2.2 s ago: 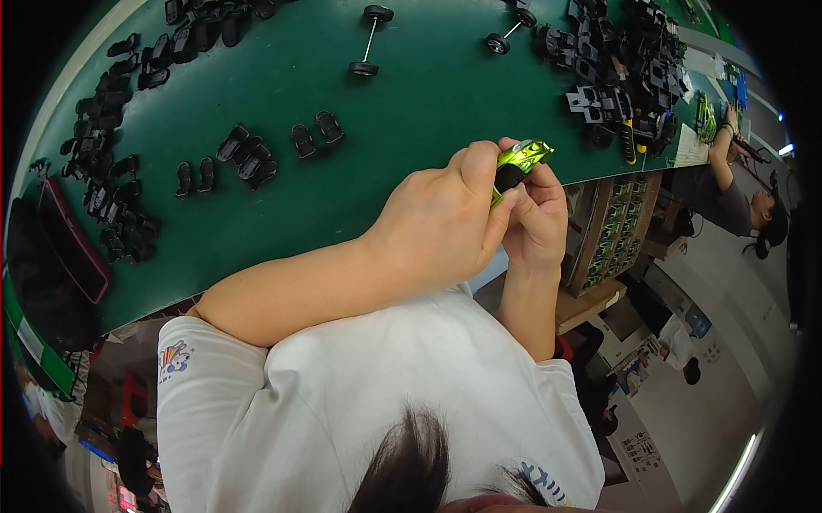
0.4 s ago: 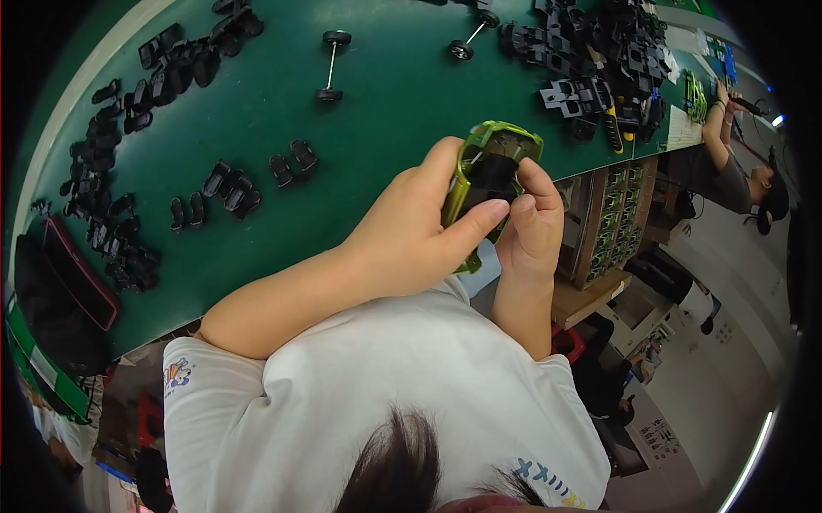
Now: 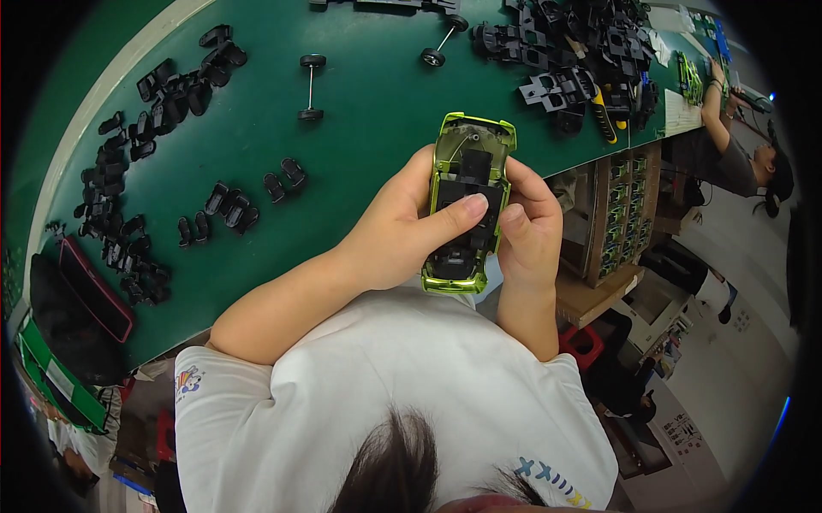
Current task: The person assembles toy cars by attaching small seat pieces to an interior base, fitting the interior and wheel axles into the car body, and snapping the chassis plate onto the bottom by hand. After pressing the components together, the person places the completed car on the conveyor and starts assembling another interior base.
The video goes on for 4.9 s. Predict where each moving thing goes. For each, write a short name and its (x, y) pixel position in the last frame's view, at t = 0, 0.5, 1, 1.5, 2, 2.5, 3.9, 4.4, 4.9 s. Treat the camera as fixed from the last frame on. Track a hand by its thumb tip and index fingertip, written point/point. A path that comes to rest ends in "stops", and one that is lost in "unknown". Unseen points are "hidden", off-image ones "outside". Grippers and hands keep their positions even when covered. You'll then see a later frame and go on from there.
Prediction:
lime-green toy car body with black interior: (466, 205) (468, 198) (484, 199) (482, 197) (476, 187) (480, 191) (447, 183) (443, 178) (438, 175)
left hand: (481, 197)/(480, 165) (468, 207)/(454, 181) (469, 221)/(461, 172) (465, 225)/(458, 176) (465, 216)/(453, 172) (471, 219)/(448, 195) (451, 190)/(444, 141) (427, 169)/(451, 126) (378, 123)/(466, 137)
right hand: (503, 214)/(493, 149) (482, 212)/(482, 161) (492, 206)/(484, 155) (489, 200)/(481, 161) (498, 195)/(521, 179) (479, 190)/(491, 181) (538, 183)/(524, 170) (533, 201)/(520, 190) (514, 223)/(507, 209)

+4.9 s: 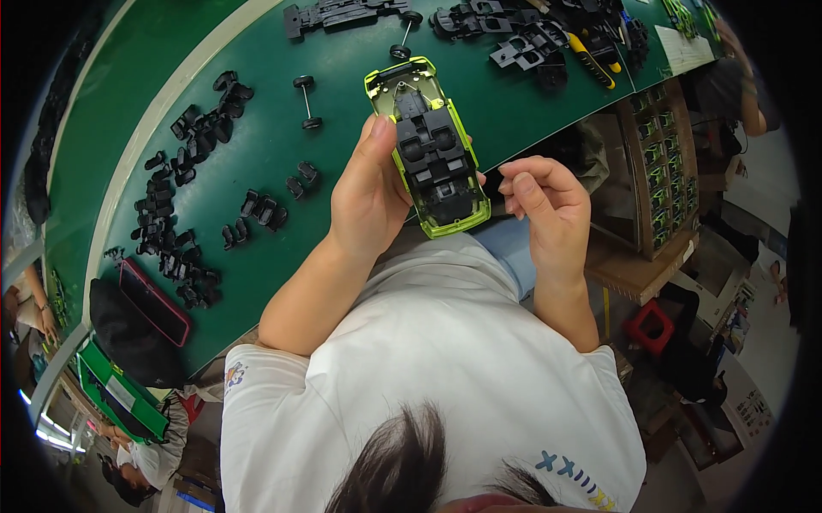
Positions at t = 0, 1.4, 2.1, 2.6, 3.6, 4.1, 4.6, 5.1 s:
lime-green toy car body with black interior: (428, 149) (404, 128) stops
metal axle with two black wheels: (307, 103) (307, 103) (307, 103) (312, 114) (336, 142) (347, 126) (353, 127) (359, 124)
metal axle with two black wheels: (406, 35) (406, 35) (409, 36) (478, 67) (451, 122) stops
left hand: (358, 115)/(444, 110) (262, 207)/(247, 179) (295, 92)/(300, 63) (304, 107)/(292, 90) (326, 129)/(324, 112) (353, 113)/(351, 96) (352, 162)/(360, 77) (334, 32)/outside
right hand: (514, 179)/(505, 167) (446, 153)/(445, 62) (392, 55)/outside (463, 100)/(491, 11) (442, 165)/(447, 80) (459, 163)/(481, 87) (462, 164)/(479, 97) (487, 133)/(508, 80)

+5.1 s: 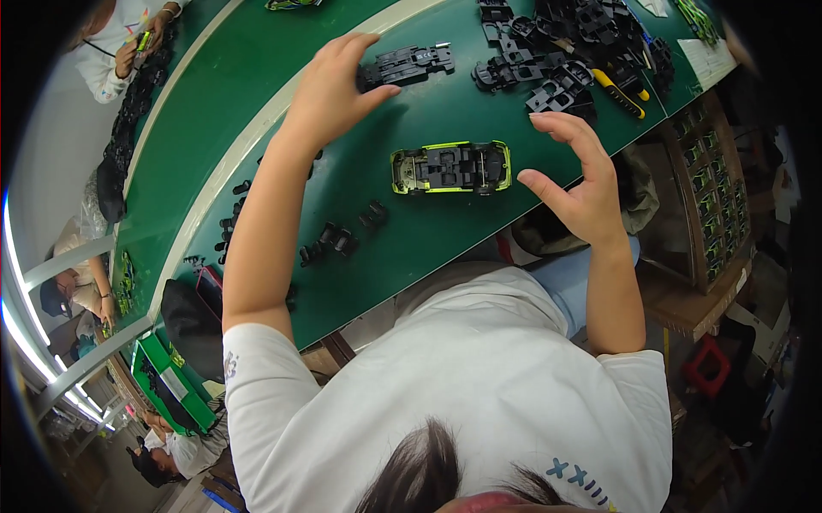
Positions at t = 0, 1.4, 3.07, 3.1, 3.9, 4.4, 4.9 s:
lime-green toy car body with black interior: (451, 168) (450, 167) (456, 166) (456, 166) (455, 174) (453, 175) (469, 206)
metal axle with two black wheels: (484, 168) hidden (490, 164) (489, 166) (490, 169) (489, 166) (500, 181)
black chassis plate: (403, 67) (462, 169) (457, 167) (456, 168) (458, 174) (457, 176) (477, 207)
left hand: (390, 88)/(375, 33) (412, 201)/(409, 116) (440, 164)/(418, 147) (443, 166)/(420, 153) (445, 178)/(430, 164) (446, 178)/(433, 167) (461, 223)/(448, 190)
right hand: (523, 174)/(535, 124) (497, 189)/(488, 138) (498, 157)/(511, 133) (500, 157)/(512, 141) (489, 166)/(501, 148) (488, 162)/(500, 150) (498, 191)/(491, 164)

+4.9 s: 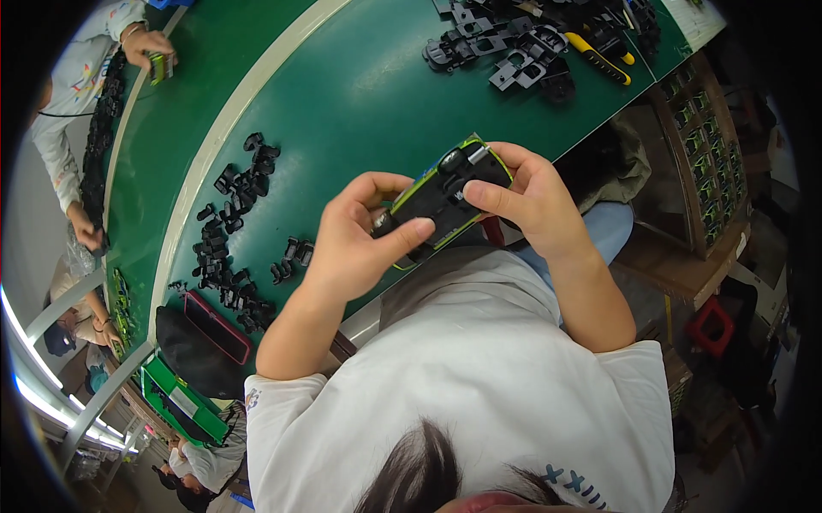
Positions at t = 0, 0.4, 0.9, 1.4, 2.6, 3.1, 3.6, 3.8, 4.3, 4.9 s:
lime-green toy car body with black interior: (439, 200) (460, 226) (460, 236) (454, 215) (457, 227) (449, 235) (462, 278) (464, 281) (460, 288) (468, 225)
metal axle with two black wheels: (467, 174) (476, 205) (477, 220) (459, 189) (462, 214) (452, 209) hidden hidden hidden (466, 232)
black chassis plate: (444, 205) (465, 234) (466, 245) (457, 223) (461, 238) (450, 239) (468, 285) (468, 289) (464, 295) (469, 242)
left hand: (428, 225)/(412, 187) (458, 231)/(458, 200) (459, 247)/(458, 213) (449, 220)/(441, 184) (454, 233)/(450, 202) (445, 226)/(449, 201) (476, 257)/(478, 235) (486, 265)/(482, 245) (478, 260)/(482, 244) (464, 250)/(453, 196)
right hand: (465, 188)/(457, 154) (474, 218)/(467, 192) (476, 230)/(471, 206) (457, 201)/(447, 188) (464, 194)/(463, 201) (482, 194)/(496, 173) (506, 242)/(439, 229) (502, 250)/(432, 248) (514, 250)/(430, 236) (465, 235)/(462, 195)

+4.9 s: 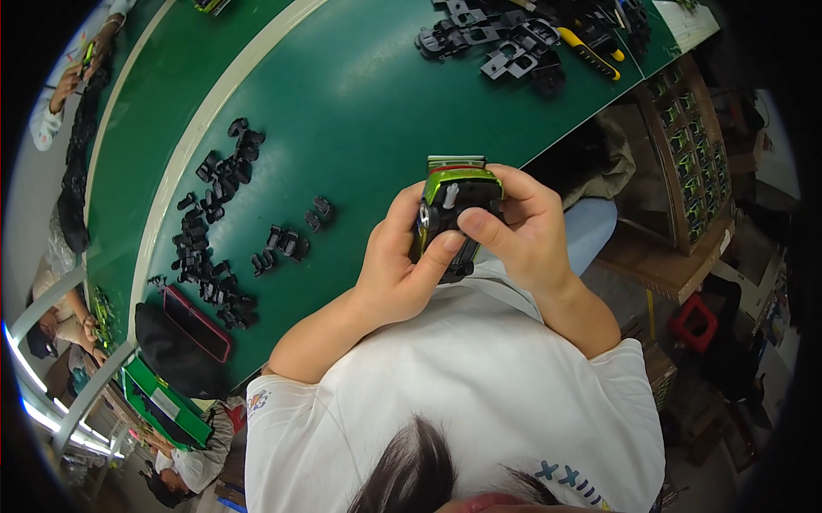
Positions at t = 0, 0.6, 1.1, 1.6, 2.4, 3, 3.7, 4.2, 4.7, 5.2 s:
lime-green toy car body with black interior: (459, 212) (428, 201) (402, 168) (400, 171) (396, 171) (397, 171) (375, 166) (383, 174) (378, 169) (370, 169)
metal axle with two black wheels: hidden (438, 254) (429, 212) (425, 213) (417, 216) (419, 218) (426, 192) (435, 184) (432, 179) (424, 178)
metal axle with two black wheels: (457, 218) (426, 162) (383, 128) (383, 132) (381, 131) (380, 128) (331, 147) (337, 173) (332, 170) (324, 169)
black chassis plate: (460, 228) (429, 203) (403, 169) (401, 172) (398, 172) (398, 172) (375, 168) (383, 177) (377, 172) (370, 172)
left hand: (455, 237)/(443, 183) (414, 176)/(433, 163) (377, 141)/(405, 130) (391, 150)/(406, 136) (390, 150)/(405, 137) (384, 150)/(402, 137) (380, 158)/(364, 124) (402, 175)/(368, 128) unknown
right hand: (457, 220)/(454, 181) (503, 190)/(508, 143) (431, 225)/(453, 176) (449, 207)/(468, 153) (610, 297)/(499, 189) (481, 248)/(468, 164) (409, 218)/(448, 134) (435, 200)/(461, 146) (435, 192)/(451, 144) (428, 195)/(447, 142)

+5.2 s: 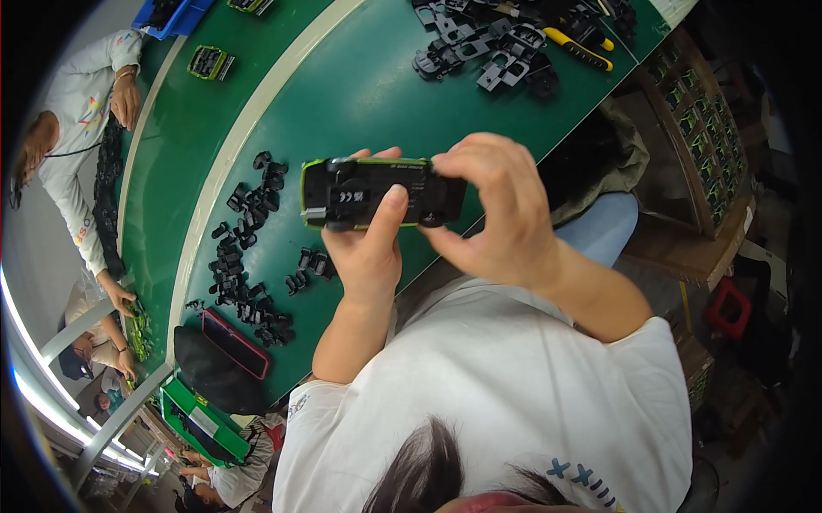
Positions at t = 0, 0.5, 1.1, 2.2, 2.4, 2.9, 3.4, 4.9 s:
lime-green toy car body with black interior: (383, 191) (389, 204) (406, 209) (408, 207) (405, 179) (304, 143) (164, 103) (157, 102)
metal axle with two black wheels: (433, 194) (431, 231) (450, 242) (450, 224) hidden hidden hidden hidden
metal axle with two black wheels: (340, 195) (349, 177) (381, 176) (372, 162) (362, 139) (309, 105) hidden hidden
black chassis plate: (383, 194) (389, 205) (405, 211) (408, 210) (405, 183) (301, 147) (162, 101) (155, 98)
left hand: (397, 185)/(361, 150) (385, 197)/(379, 157) (420, 206)/(408, 164) (422, 190)/(404, 144) (411, 147)/(385, 126) (334, 143)/(317, 123) (304, 254)/(285, 235) (309, 221)/(308, 213)
right hand: (440, 209)/(445, 158) (490, 264)/(466, 144) (587, 222)/(470, 120) (485, 212)/(486, 142) (434, 216)/(439, 160) (380, 145)/(383, 106) (201, 98)/(192, 79) (537, 84)/(547, 58)

